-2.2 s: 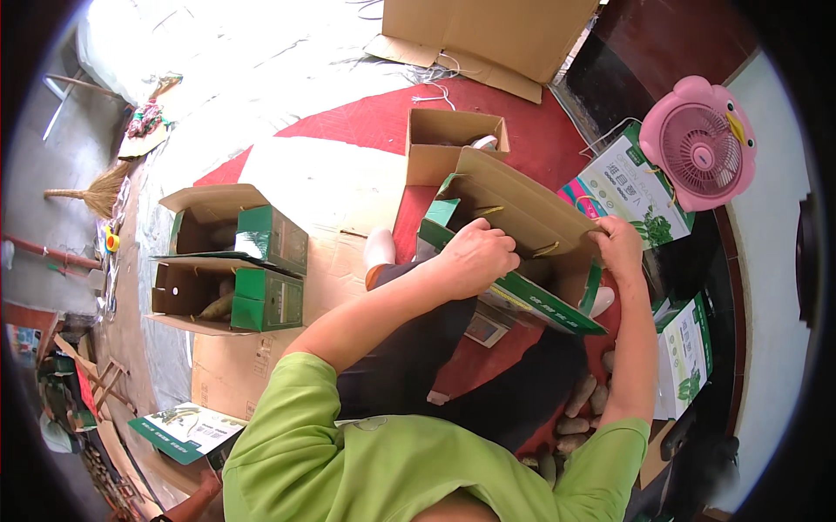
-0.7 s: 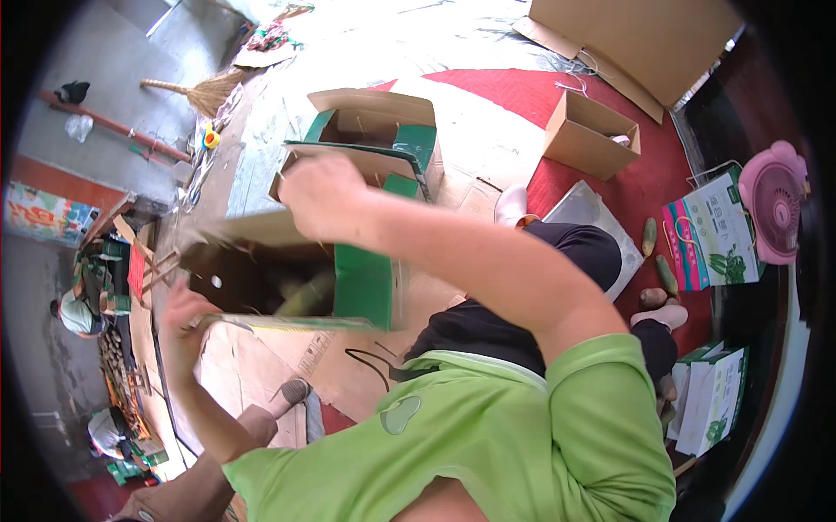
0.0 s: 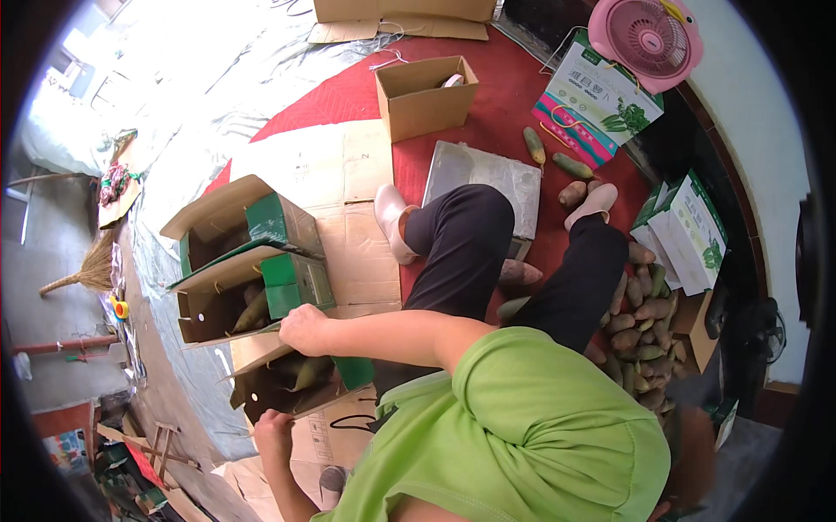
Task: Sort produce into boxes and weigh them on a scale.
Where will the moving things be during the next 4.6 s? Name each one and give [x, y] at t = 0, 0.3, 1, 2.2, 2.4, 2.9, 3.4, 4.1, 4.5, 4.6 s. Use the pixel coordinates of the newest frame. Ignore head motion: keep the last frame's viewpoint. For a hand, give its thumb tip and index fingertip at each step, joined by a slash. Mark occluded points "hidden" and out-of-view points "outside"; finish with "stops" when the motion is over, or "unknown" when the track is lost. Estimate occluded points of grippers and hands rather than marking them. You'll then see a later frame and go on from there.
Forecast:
green and white cardboard radish box: hidden [673, 364] [673, 364] [602, 362] [625, 342] [688, 215] [586, 140] [550, 156] stops
green radish: hidden hidden hidden hidden hidden hidden hidden [588, 316] [563, 333] [560, 335]
left hand: [291, 423]/[289, 421] [298, 423]/[298, 419] [279, 426]/[272, 405] [566, 197]/[577, 192] [550, 183]/[560, 178] [532, 135]/[539, 125] [529, 152]/[553, 114] [510, 159]/[507, 151] [495, 160]/[493, 149] [495, 159]/[505, 147]
right hand: [301, 340]/[299, 338] [296, 347]/[293, 342] [274, 316]/[275, 307] [634, 401]/[635, 399] [662, 370]/[662, 367] [725, 225]/[733, 221] [578, 159]/[574, 156] [609, 259]/[611, 255] [536, 327]/[538, 322] [532, 337]/[537, 328]

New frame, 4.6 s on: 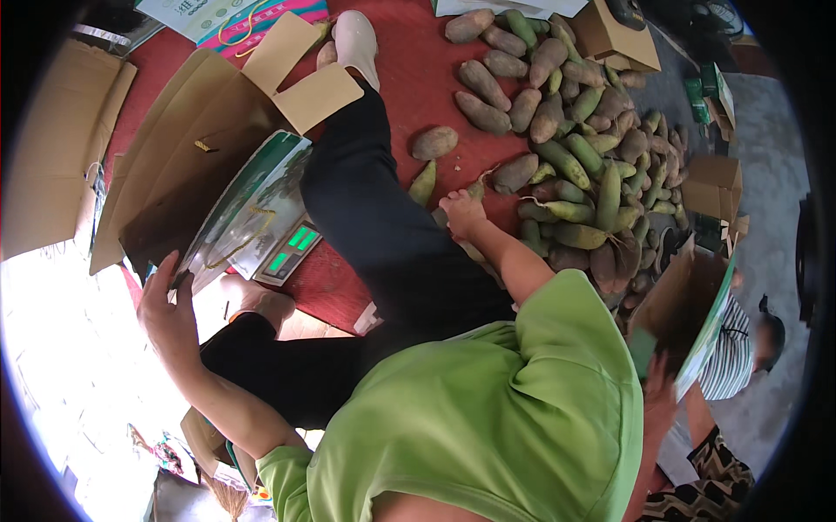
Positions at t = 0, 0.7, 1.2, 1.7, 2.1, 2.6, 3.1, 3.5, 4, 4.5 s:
green and white cardboard radish box: [213, 170] [220, 182] [216, 180] [223, 186] [208, 177] [218, 171] [218, 178] [241, 191] [240, 182] [210, 192]
green radish: [473, 193] [480, 198] [478, 77] [137, 192] [200, 236] [215, 224] [230, 213] [243, 204] [243, 204] hidden
stubby brownish radish: [434, 142] [434, 142] [434, 142] [434, 142] [434, 142] [434, 142] [434, 142] [435, 117] [436, 78] [172, 171]
left hand: [183, 280]/[173, 256] [195, 280]/[191, 267] [200, 277]/[196, 266] [201, 278]/[199, 267] [200, 281]/[200, 270] [199, 282]/[196, 269] [202, 291]/[196, 274] [208, 303]/[201, 279] [207, 292]/[205, 276] [208, 282]/[206, 271]
right hand: [451, 223]/[446, 208] [453, 225]/[443, 207] [476, 97]/[492, 56] [185, 197]/[154, 147] [232, 229]/[207, 210] [341, 45]/[333, 24] [442, 152]/[431, 130] [445, 162]/[430, 138] [433, 100]/[446, 65] [218, 182]/[167, 137]

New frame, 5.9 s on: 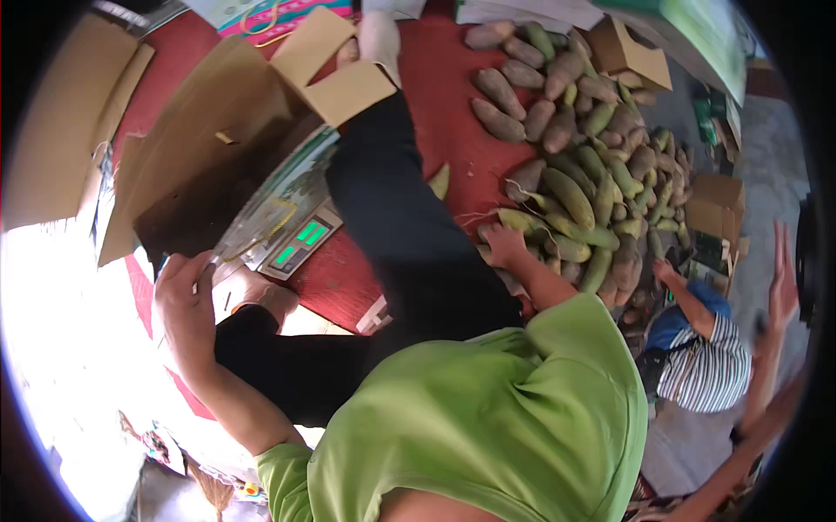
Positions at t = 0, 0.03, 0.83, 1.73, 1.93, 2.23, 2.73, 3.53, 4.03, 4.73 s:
green and white cardboard radish box: [235, 163] [233, 162] [216, 183] [210, 194] [217, 184] [227, 174] [242, 166] [220, 173] [210, 180] [207, 200]
green radish: [486, 254] [489, 255] hidden [203, 129] [272, 136] stops
slender green radish: [584, 232] [584, 232] [584, 232] [584, 232] [584, 232] [584, 232] [595, 237] [582, 231] [593, 236] [298, 51]
left hand: [206, 270]/[204, 256] [207, 269]/[205, 254] [218, 277]/[219, 259] [218, 269]/[218, 256] [210, 275]/[213, 258] [209, 269]/[209, 253] [202, 269]/[198, 254] [214, 275]/[215, 260] [217, 273]/[218, 259] [233, 290]/[225, 264]
right hand: [490, 251]/[486, 234] [492, 256]/[487, 237] [495, 230]/[499, 218] [219, 156]/[181, 111] [234, 145]/[214, 110] [430, 92]/[420, 64] [530, 233]/[536, 228] [548, 250]/[555, 250] [548, 223]/[554, 226] outside

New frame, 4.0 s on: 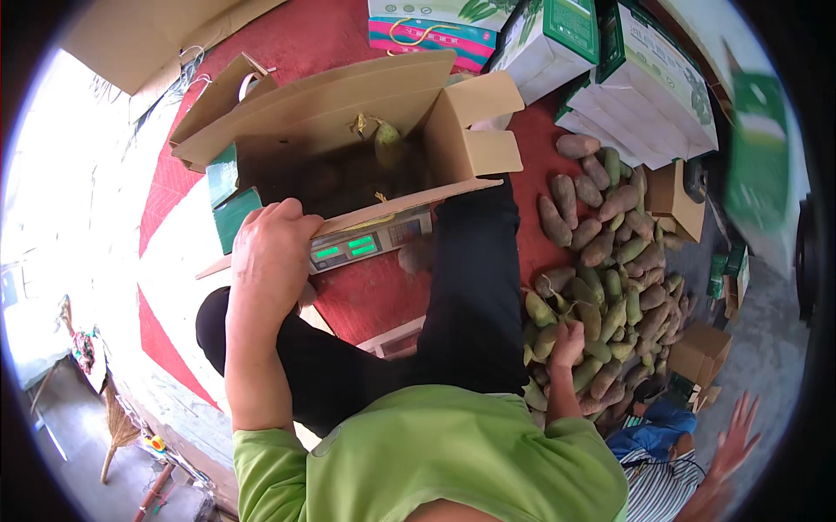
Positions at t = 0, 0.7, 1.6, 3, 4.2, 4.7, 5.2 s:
green and white cardboard radish box: [355, 150] [338, 165] [326, 168] [381, 151] [356, 161] [350, 162] [340, 160]
green radish: [388, 144] [388, 144] [373, 155] hidden [353, 175] [353, 175] hidden
slender green radish: [593, 347] [530, 117] [403, 181] [403, 181] [403, 181] [403, 181] hidden
long green radish: [585, 307] [585, 307] [585, 307] [585, 307] [584, 297] [574, 149] [349, 168]
left hand: [311, 235]/[317, 223] [314, 259]/[321, 231] [313, 244]/[324, 231] [313, 225]/[317, 208] [322, 251]/[324, 228] [328, 252]/[329, 233] [330, 257]/[332, 234]
right hand: [562, 324]/[566, 328] [624, 75]/[630, 71] [390, 168]/[381, 147] [538, 253]/[540, 240] [598, 305]/[598, 308] [628, 196]/[623, 166] [384, 160]/[385, 116]

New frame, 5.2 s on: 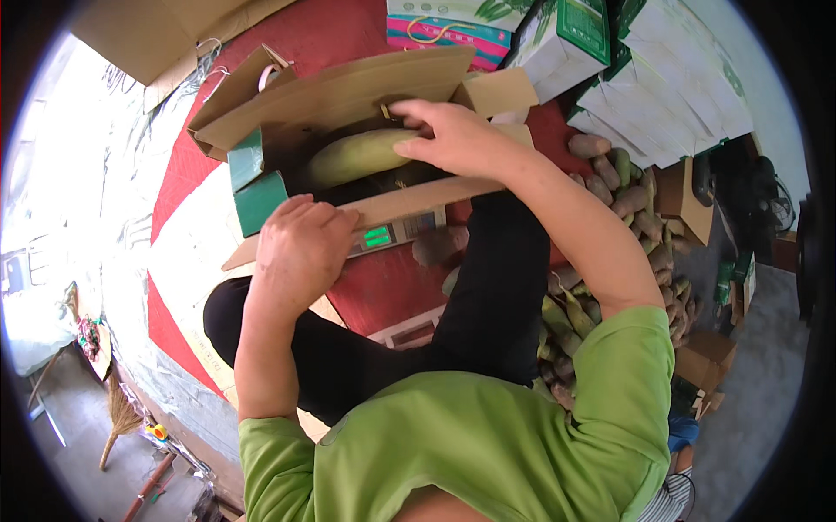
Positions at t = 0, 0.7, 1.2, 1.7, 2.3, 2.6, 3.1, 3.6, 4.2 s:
green and white cardboard radish box: [359, 144] [391, 154] [396, 149] [386, 148] [375, 163] [370, 167] [372, 176] [371, 178] [392, 161]
long green radish: [366, 155] hidden hidden [359, 178] stops
green radish: hidden [620, 313] [620, 313] [617, 318] [615, 163] [489, 107] [375, 156] stops
left hand: [347, 237]/[350, 215] [329, 208]/[330, 184] [320, 201]/[322, 176] [355, 232]/[343, 209] [354, 213]/[344, 200] [352, 213]/[341, 199] [340, 205]/[333, 189] [330, 199]/[326, 183] [312, 190]/[318, 174]
right hand: [402, 145]/[402, 104] [577, 283]/[583, 274] [583, 336]/[600, 317] [576, 334]/[592, 317] [604, 186]/[621, 160] [501, 79]/[505, 30] [537, 113]/[543, 92] [580, 281]/[586, 275] [572, 319]/[581, 313]

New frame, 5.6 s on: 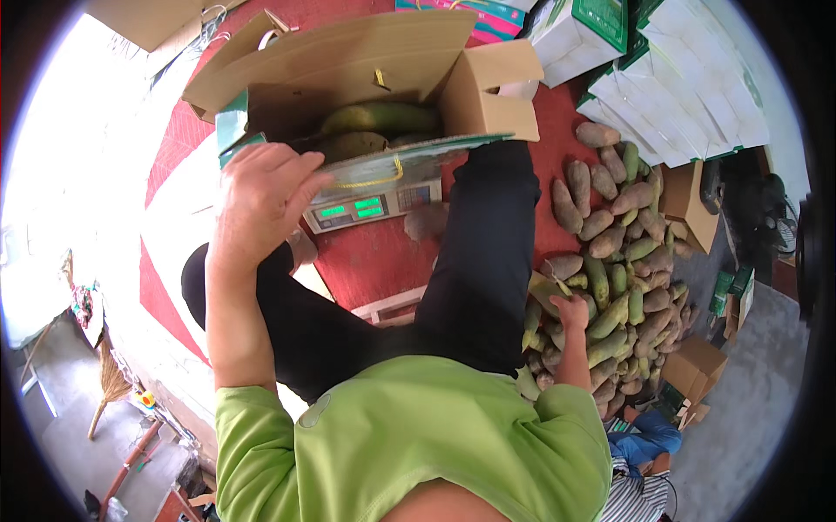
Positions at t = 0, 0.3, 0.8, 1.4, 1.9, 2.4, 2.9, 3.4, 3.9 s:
green and white cardboard radish box: [366, 107] [356, 109] [344, 114] [346, 132] [378, 131] [379, 114] [388, 119] [366, 109] [346, 110]
tapered green radish: [546, 292] [603, 234] [429, 94] [381, 121] stops
green radish: [597, 281] [597, 281] [597, 281] [597, 281] [597, 281] [597, 281] [597, 281] [592, 271] [635, 118]
left hand: [323, 178]/[314, 163] [319, 195]/[311, 185] [320, 184]/[310, 175] [310, 165]/[303, 147] [299, 156]/[303, 137] [280, 151]/[286, 135] [293, 161]/[299, 144] [308, 188]/[303, 170] [311, 187]/[304, 173]
right hand: [553, 301]/[568, 299] [618, 261]/[625, 253] [503, 105]/[513, 66] [535, 276]/[531, 271] [525, 306]/[523, 308] [529, 305]/[534, 299] [542, 274]/[548, 266] [610, 278]/[607, 274] [774, 141]/[763, 130]

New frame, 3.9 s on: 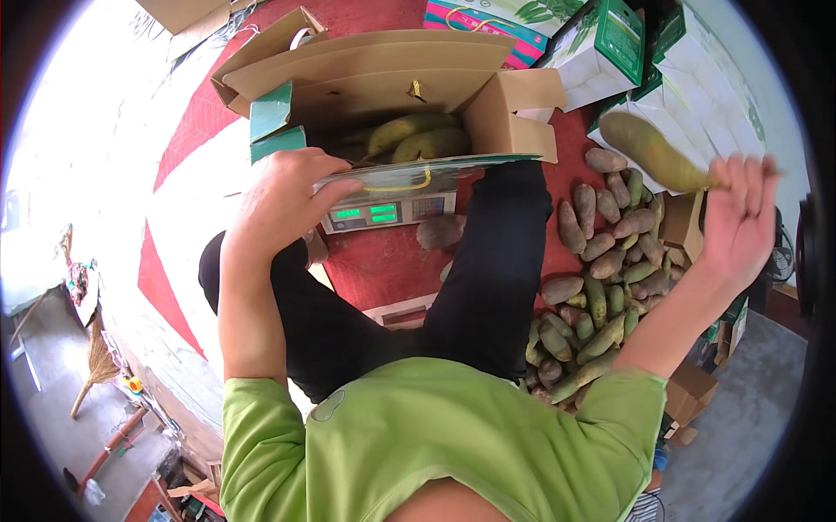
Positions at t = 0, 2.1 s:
green and white cardboard radish box: [392, 115] [347, 111]
green radish: [650, 150] [352, 113]
left hand: [351, 184]/[343, 171] [300, 173]/[305, 172]
right hand: [770, 175]/[761, 166] [413, 19]/[413, 17]

